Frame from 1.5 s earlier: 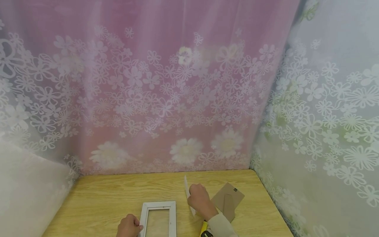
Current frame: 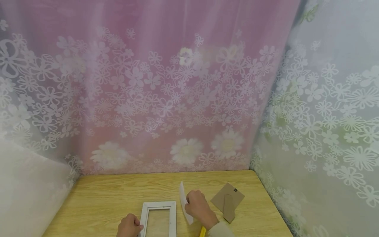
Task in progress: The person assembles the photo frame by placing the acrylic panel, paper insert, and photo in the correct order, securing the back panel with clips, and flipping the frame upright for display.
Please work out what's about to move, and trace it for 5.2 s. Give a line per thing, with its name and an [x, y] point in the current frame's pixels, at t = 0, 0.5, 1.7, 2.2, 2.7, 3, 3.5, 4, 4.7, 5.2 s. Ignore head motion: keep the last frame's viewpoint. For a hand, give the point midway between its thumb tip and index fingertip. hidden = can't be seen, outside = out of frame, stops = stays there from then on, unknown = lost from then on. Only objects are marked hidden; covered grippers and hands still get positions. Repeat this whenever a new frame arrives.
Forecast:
white paper sheet: [184, 203] [182, 205] [175, 209] [174, 210] [170, 213] [168, 215] [168, 215] [163, 217] stops
right hand: [194, 204] [192, 205] [185, 210] [184, 211] [179, 214] [177, 217] [177, 215] [170, 222] [169, 222] [172, 220]

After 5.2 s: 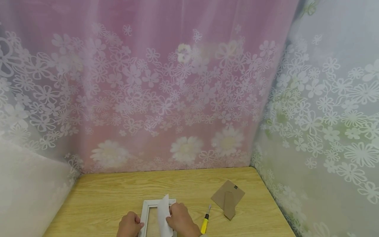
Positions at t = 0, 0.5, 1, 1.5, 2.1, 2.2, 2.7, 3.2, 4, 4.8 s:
right hand: [172, 218] [176, 217] [178, 217] [179, 217] [179, 213] [179, 216] [179, 220] [179, 218] [180, 219] [179, 221]

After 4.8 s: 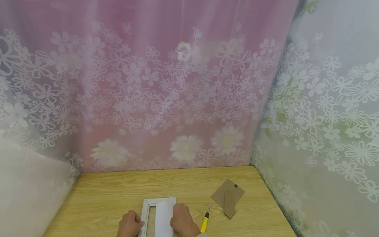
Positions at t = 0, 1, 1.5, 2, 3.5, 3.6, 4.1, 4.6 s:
white paper sheet: [164, 219] [163, 219] [161, 220] [160, 220] [157, 220] stops
right hand: [179, 220] [178, 220] [177, 221] [176, 221] [174, 223] stops

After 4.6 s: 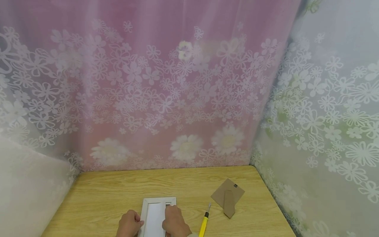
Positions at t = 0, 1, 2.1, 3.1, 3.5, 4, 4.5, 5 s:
right hand: [172, 223] [172, 223] [173, 221] [174, 222] [174, 221] [171, 216] [160, 223] [160, 227]

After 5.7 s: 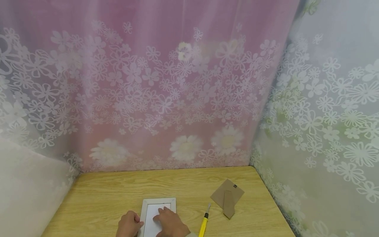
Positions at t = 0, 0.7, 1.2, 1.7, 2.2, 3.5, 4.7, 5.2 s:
right hand: [159, 229] [162, 219] [180, 203] [199, 195] [215, 193] [228, 198] stops

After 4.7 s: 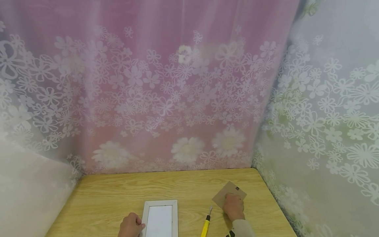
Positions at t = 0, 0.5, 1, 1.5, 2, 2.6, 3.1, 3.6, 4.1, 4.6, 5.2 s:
brown frame back panel with stand: [230, 197] [228, 198] [228, 198] [228, 198] [228, 198] [226, 194] [218, 192] [206, 193] [196, 197] [193, 199] [183, 204]
right hand: [231, 202] [231, 203] [231, 202] [231, 201] [231, 201] [229, 196] [222, 193] [211, 196] [201, 201] [198, 203] [190, 208]

